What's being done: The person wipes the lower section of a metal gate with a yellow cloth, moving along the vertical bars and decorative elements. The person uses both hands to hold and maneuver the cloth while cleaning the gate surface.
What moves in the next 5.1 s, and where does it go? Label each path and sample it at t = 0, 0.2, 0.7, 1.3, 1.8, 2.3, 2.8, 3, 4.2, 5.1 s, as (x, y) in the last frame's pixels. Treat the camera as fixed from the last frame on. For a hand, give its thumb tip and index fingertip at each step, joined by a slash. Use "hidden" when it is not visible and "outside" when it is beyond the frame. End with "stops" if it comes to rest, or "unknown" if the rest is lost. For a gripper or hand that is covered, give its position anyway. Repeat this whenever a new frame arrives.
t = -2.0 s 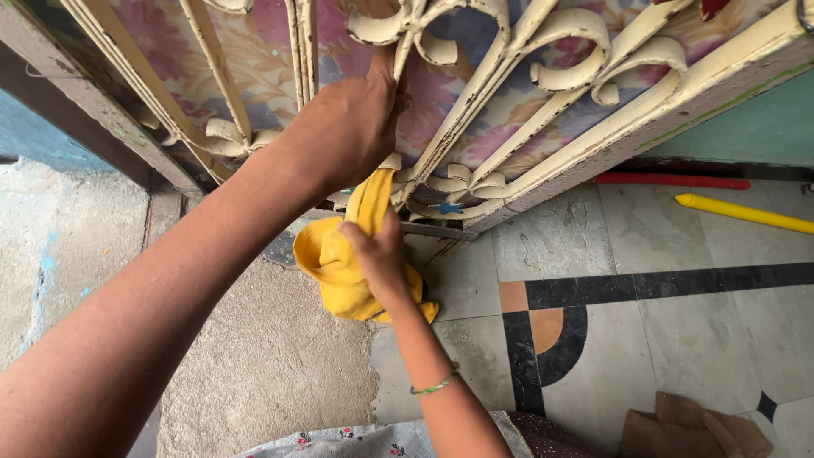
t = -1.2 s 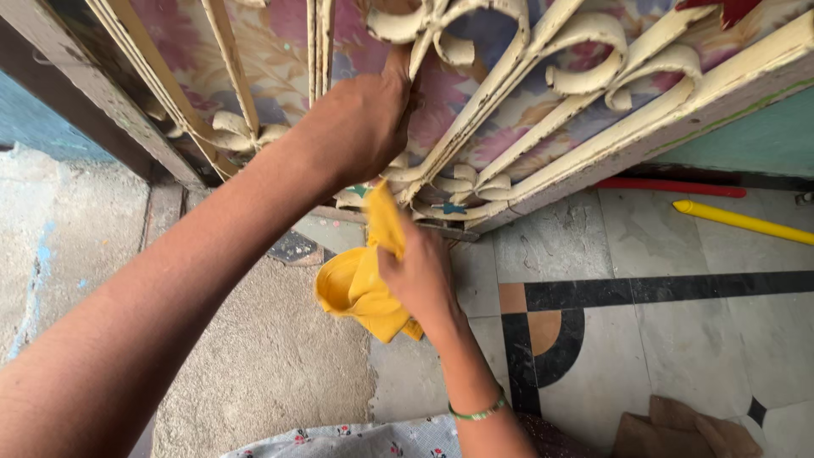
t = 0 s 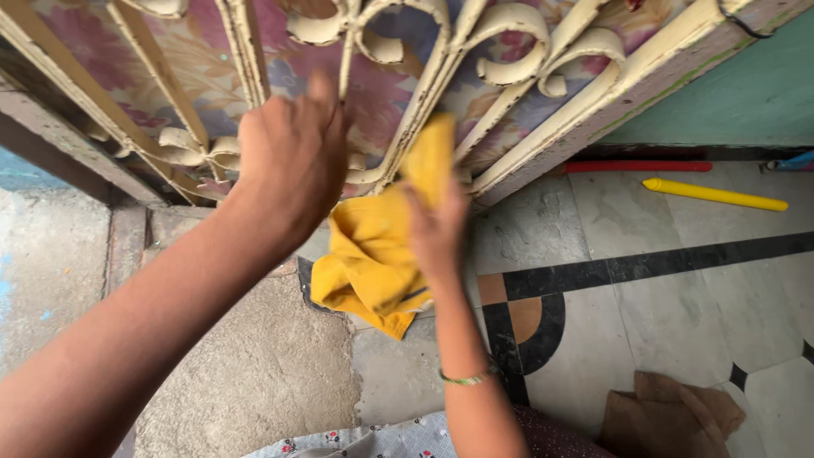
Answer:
yellow cloth: (375, 248) (363, 272) (370, 262) (370, 270) (359, 269) (367, 268) (361, 278) (373, 265) (373, 276) (378, 274)
left hand: (345, 132)/(322, 115) (365, 170)/(337, 154) (407, 160)/(387, 132) (398, 172)/(379, 164) (381, 191)/(379, 168) (382, 197)/(380, 179) (384, 195)/(384, 165) (381, 193)/(382, 171) (390, 189)/(388, 178) (399, 192)/(383, 191)
right hand: (408, 191)/(421, 168) (380, 219)/(396, 184) (384, 228)/(398, 200) (382, 235)/(390, 214) (365, 237)/(381, 202) (379, 237)/(386, 210) (371, 240)/(397, 194) (393, 234)/(405, 201) (404, 223)/(417, 189) (418, 233)/(425, 210)

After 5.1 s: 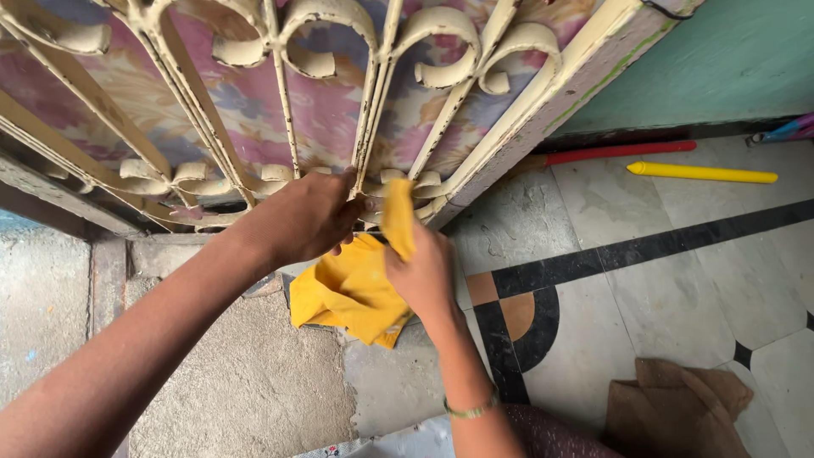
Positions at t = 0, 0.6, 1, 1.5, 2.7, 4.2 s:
yellow cloth: (354, 286) (380, 290) (385, 286) (394, 290) (373, 291) (473, 258)
left hand: (364, 203)/(349, 203) (380, 232)/(368, 220) (363, 234)/(380, 179) (368, 221)/(386, 172) (363, 220)/(395, 181) (344, 221)/(387, 188)
right hand: (391, 242)/(396, 219) (421, 232)/(428, 207) (427, 242)/(428, 201) (423, 236)/(439, 189) (400, 247)/(409, 219) (511, 195)/(499, 142)

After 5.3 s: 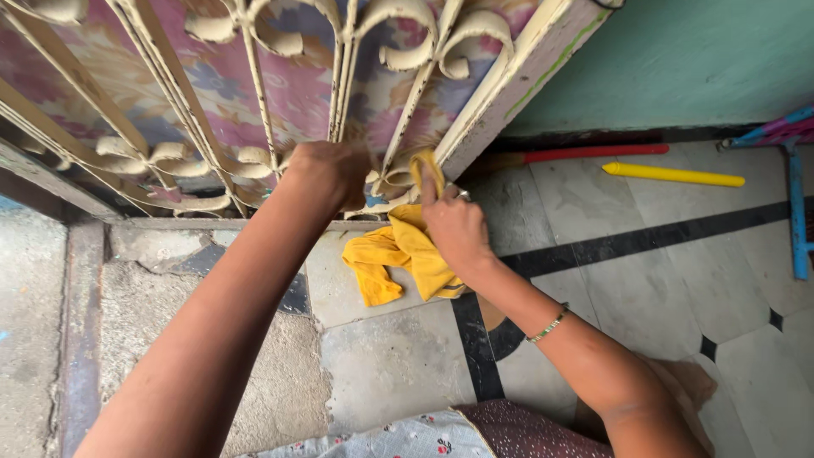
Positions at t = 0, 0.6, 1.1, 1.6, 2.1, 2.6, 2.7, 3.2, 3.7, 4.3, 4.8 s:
yellow cloth: (404, 249) (366, 258) (370, 258) (385, 262) (452, 170) (424, 171) (422, 176) (414, 172) (412, 173) (418, 175) (419, 178)
left hand: (343, 191)/(359, 169) (326, 210)/(365, 151) (348, 214)/(367, 152) (345, 215)/(369, 155) (343, 221)/(365, 158) (344, 222)/(364, 157) (342, 223)/(365, 158) (341, 225)/(360, 158) (343, 227)/(363, 160) (363, 163)/(395, 114) (403, 77)/outside
right hand: (445, 199)/(429, 162) (394, 215)/(386, 200) (402, 221)/(388, 212) (457, 216)/(423, 205) (540, 91)/(539, 64) (487, 49)/(476, 6) (484, 53)/(494, 18) (475, 48)/(467, 11) (485, 52)/(489, 14) (489, 61)/(502, 17) (482, 54)/(498, 18)

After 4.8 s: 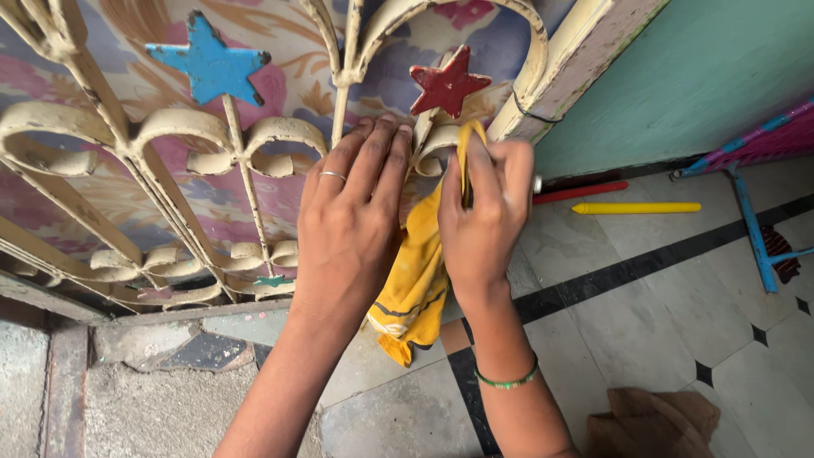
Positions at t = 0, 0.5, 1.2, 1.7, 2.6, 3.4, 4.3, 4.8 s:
yellow cloth: (415, 270) (411, 278) (340, 289) (341, 299) (278, 320) (213, 321) (181, 345) (205, 367)
left hand: (391, 191)/(399, 124) (372, 206)/(397, 136) (283, 185)/(285, 120) (279, 196)/(281, 135) (209, 175)/(210, 140) outside outside (71, 179)/(60, 122)
right hand: (454, 158)/(464, 133) (457, 177)/(477, 150) (370, 154)/(376, 118) (375, 172)/(389, 145) (268, 158)/(250, 126) (173, 151)/(134, 109) (178, 187)/(163, 144) (185, 281)/(173, 268)

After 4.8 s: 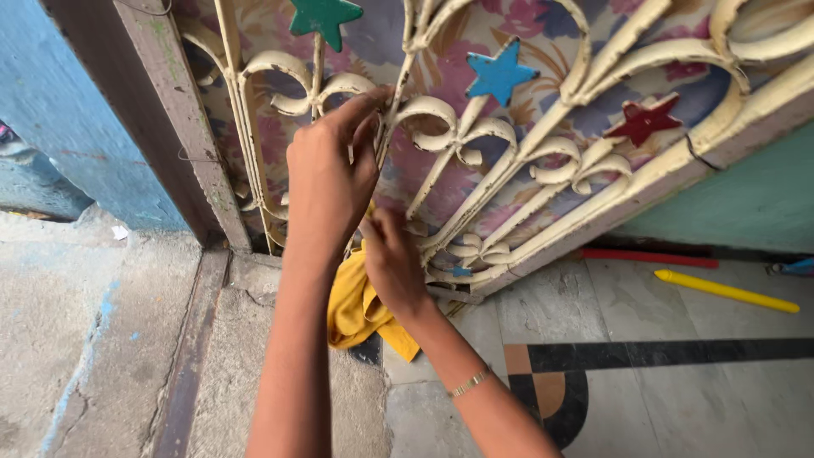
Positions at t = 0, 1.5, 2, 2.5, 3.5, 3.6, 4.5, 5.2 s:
yellow cloth: (357, 299) (352, 317) (367, 300) (363, 309) (352, 288) (354, 294) (365, 348) (349, 347)
left hand: (370, 128)/(385, 89) (219, 249)/(222, 243) (272, 269)/(275, 263) (238, 269)/(240, 257) (243, 254)/(249, 244) (254, 243)/(265, 242) (378, 278)/(380, 279) (302, 291)/(319, 304)
right hand: (363, 228)/(359, 214) (348, 291)/(340, 278) (303, 269)/(297, 243) (333, 282)/(316, 248) (272, 293)/(272, 256) (312, 289)/(301, 268) (401, 276)/(396, 269) (314, 289)/(325, 254)

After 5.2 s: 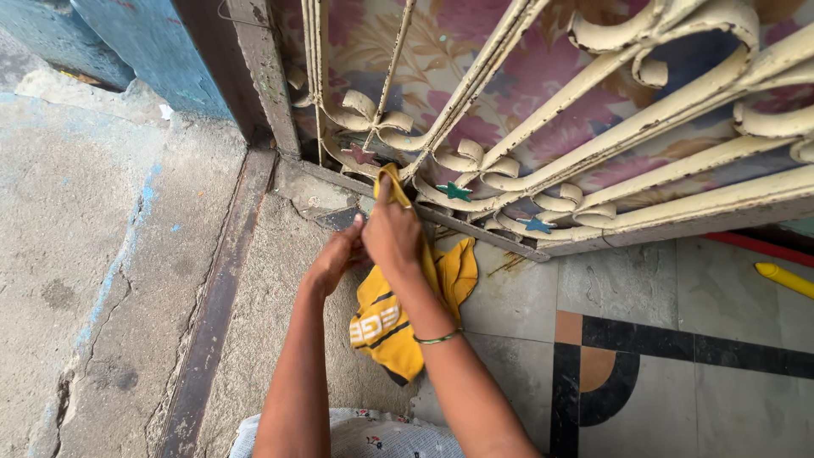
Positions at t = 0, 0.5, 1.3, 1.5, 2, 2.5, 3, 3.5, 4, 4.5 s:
yellow cloth: (402, 290) (378, 274) (386, 261) (381, 253) (371, 278) (319, 204) (327, 191) (328, 181) (336, 198) (329, 195)
left hand: (357, 220)/(372, 237) (302, 158)/(303, 155) (276, 177)/(274, 163) (268, 177)/(268, 170) (350, 180)/(351, 183) (267, 107)/(257, 99) (231, 165)/(240, 165) (234, 193)/(224, 186) (213, 198)/(221, 188) (217, 195)/(234, 185)
right hand: (372, 219)/(389, 183) (372, 230)/(392, 177) (347, 230)/(362, 167) (322, 198)/(292, 152) (348, 229)/(350, 191) (293, 155)/(291, 112) (299, 165)/(284, 127) (311, 182)/(298, 141) (291, 196)/(271, 156) (301, 206)/(267, 173)

